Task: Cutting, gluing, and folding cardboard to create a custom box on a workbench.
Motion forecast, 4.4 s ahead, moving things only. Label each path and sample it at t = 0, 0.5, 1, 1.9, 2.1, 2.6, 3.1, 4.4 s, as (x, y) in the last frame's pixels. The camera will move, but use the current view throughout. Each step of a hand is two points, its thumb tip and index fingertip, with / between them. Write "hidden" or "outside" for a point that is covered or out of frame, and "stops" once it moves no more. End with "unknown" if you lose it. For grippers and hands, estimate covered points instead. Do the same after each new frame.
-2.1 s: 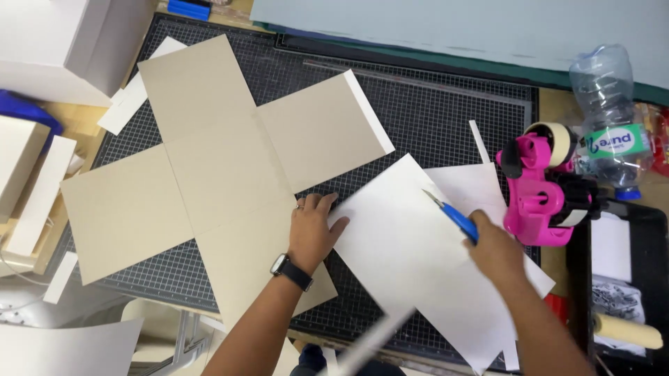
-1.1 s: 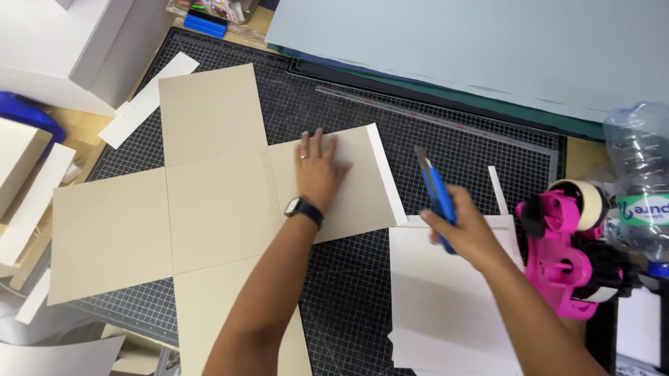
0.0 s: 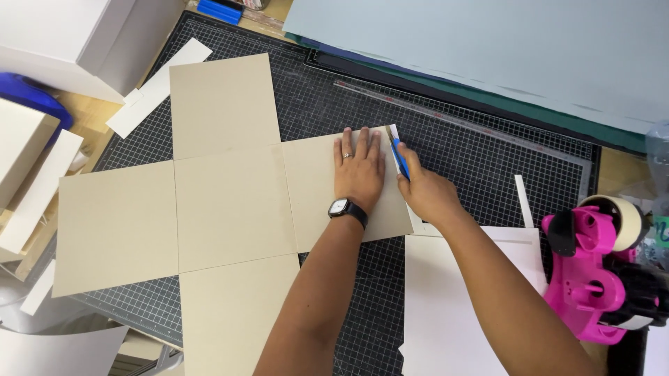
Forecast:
blue utility knife: (400, 159) (409, 191) (419, 226) (429, 267) (429, 267) (443, 243) (430, 218) (441, 244)
white paper edge strip: (396, 141) (396, 141) (396, 141) (396, 141) (396, 141) (401, 158) (398, 148) (503, 205)
left hand: (382, 155)/(377, 135) (381, 155)/(378, 135) (381, 155)/(377, 135) (383, 153)/(376, 132) (395, 188)/(386, 158) (399, 211)/(384, 176) (401, 201)/(384, 169) (399, 204)/(382, 174)
right hand: (401, 179)/(401, 151) (412, 213)/(409, 183) (422, 252)/(418, 219) (429, 295)/(431, 255) (430, 295)/(431, 254) (439, 266)/(442, 226) (430, 236)/(426, 202) (439, 263)/(442, 217)

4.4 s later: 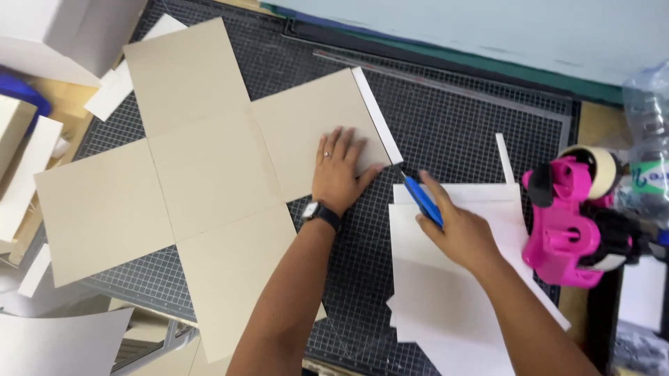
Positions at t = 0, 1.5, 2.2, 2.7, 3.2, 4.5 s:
blue utility knife: (422, 201) outside outside outside (534, 356) (390, 328)
stack of white paper sheets: (455, 277) (503, 316) (495, 335) (501, 371) (454, 374) outside
left hand: (382, 168)/(364, 139) (439, 239)/(425, 189) (442, 244)/(417, 196) (434, 304)/(423, 275) (418, 345)/(407, 317) outside
right hand: (420, 219)/(423, 175) outside outside (507, 371)/outside (481, 351)/(507, 363) (393, 331)/(381, 323)

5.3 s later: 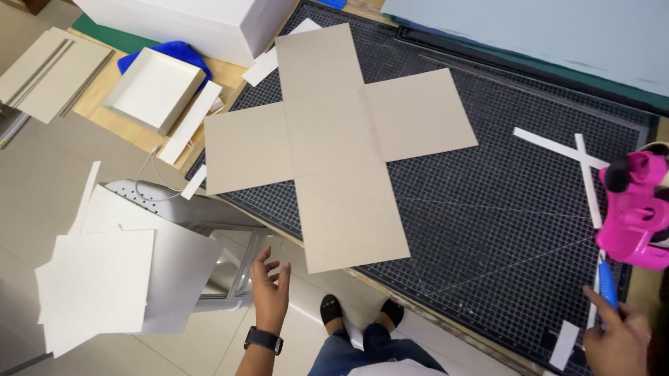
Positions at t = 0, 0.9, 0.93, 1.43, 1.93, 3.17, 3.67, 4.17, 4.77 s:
cross-shaped cardboard box blank: (332, 134) (331, 132) (331, 131) (330, 135) (328, 132) (402, 52) (547, 74) (528, 81) (473, 175)
blue utility knife: (606, 284) (619, 299) stops
left hand: (286, 265)/(270, 250) (339, 269)/(364, 230) (339, 269)/(367, 230) (361, 254)/(376, 226) (362, 248)/(377, 223) unknown
right hand: (601, 328)/(592, 285) (451, 221)/(442, 216) (451, 221)/(442, 217) (454, 221)/(445, 217) (455, 225)/(445, 219) (542, 180)/(552, 158) outside outside (556, 232)/(576, 224)

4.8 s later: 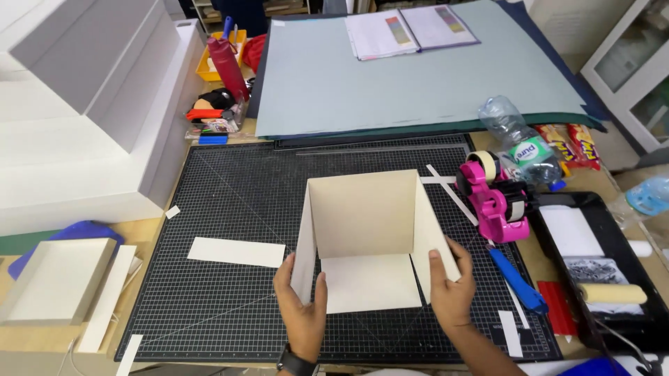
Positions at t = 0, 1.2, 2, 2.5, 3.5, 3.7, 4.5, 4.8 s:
cross-shaped cardboard box blank: (366, 235) (365, 232) (372, 235) (372, 239) (369, 242) (368, 233) (384, 217) (381, 225)
thin brown glue brush: (573, 308) (573, 308) (573, 308) (573, 308) (573, 308) (573, 308) (613, 277) (610, 242)
left hand: (321, 278)/(290, 259) (334, 241)/(323, 248) (300, 250)/(294, 226) (293, 260)/(294, 223) (437, 296)/(473, 268) (437, 288)/(458, 275) (450, 283)/(445, 280) (446, 291)/(442, 285)
right hand: (433, 254)/(444, 241) (472, 253)/(479, 237) (443, 269)/(440, 237) (445, 269)/(437, 237) (427, 289)/(456, 256) (487, 324)/(506, 303) (624, 300)/(623, 293) (608, 243)/(605, 254)

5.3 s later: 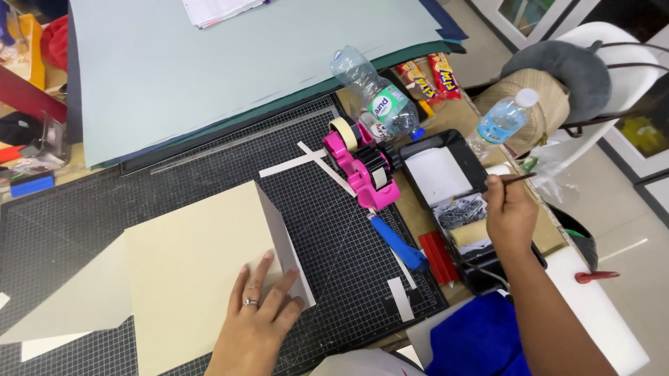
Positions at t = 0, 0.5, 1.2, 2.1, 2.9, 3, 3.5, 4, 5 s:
cross-shaped cardboard box blank: (193, 277) (165, 279) (162, 269) (169, 276) (176, 273) (183, 270) (189, 264) (172, 278) (172, 291)
thin brown glue brush: (495, 185) (495, 184) (299, 165) (319, 198) (472, 187) (477, 174) (471, 182) (497, 201) (312, 222)
left hand: (295, 315)/(299, 303) (232, 285)/(229, 265) (182, 186)/(151, 203) (186, 182)/(154, 199) (191, 183)/(158, 201) (193, 182)/(157, 198) (190, 177)/(153, 201) (202, 173)/(156, 184) (194, 163)/(157, 182)
right hand: (488, 184)/(484, 184) (489, 174)/(481, 179) (285, 165)/(285, 169) (310, 191)/(306, 203) (448, 175)/(436, 188) (460, 166)/(453, 182) (461, 179)/(462, 192) (486, 191)/(482, 198) (310, 203)/(309, 216)

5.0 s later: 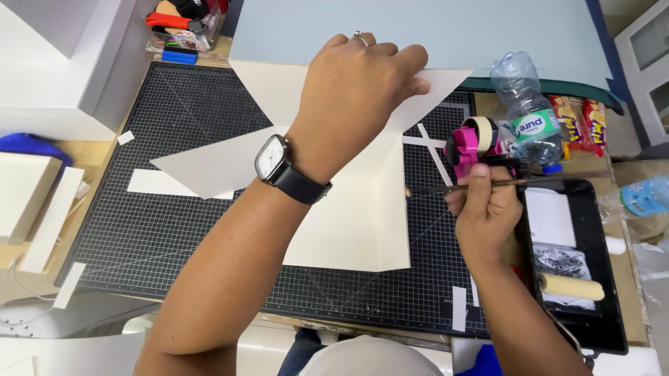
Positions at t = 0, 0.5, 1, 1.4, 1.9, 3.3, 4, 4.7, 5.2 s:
cross-shaped cardboard box blank: (340, 183) (344, 180) (344, 179) (342, 182) (342, 183) (351, 178) (357, 175) stops
thin brown glue brush: (483, 185) (503, 202) (510, 246) (510, 269) (511, 266) (517, 334) (495, 214) (506, 265) (520, 312)
left hand: (423, 82)/(392, 83) (422, 88)/(392, 84) (420, 89)/(390, 84) (420, 90)/(388, 86) (418, 93)/(387, 88) (425, 97)/(390, 92) stops
right hand: (480, 168)/(463, 181) (478, 192)/(461, 196) (483, 231)/(464, 241) (483, 251)/(464, 259) (483, 249)/(466, 260) (481, 308)/(466, 297) (475, 200)/(463, 199) (476, 244)/(463, 243) (489, 291)/(474, 283)

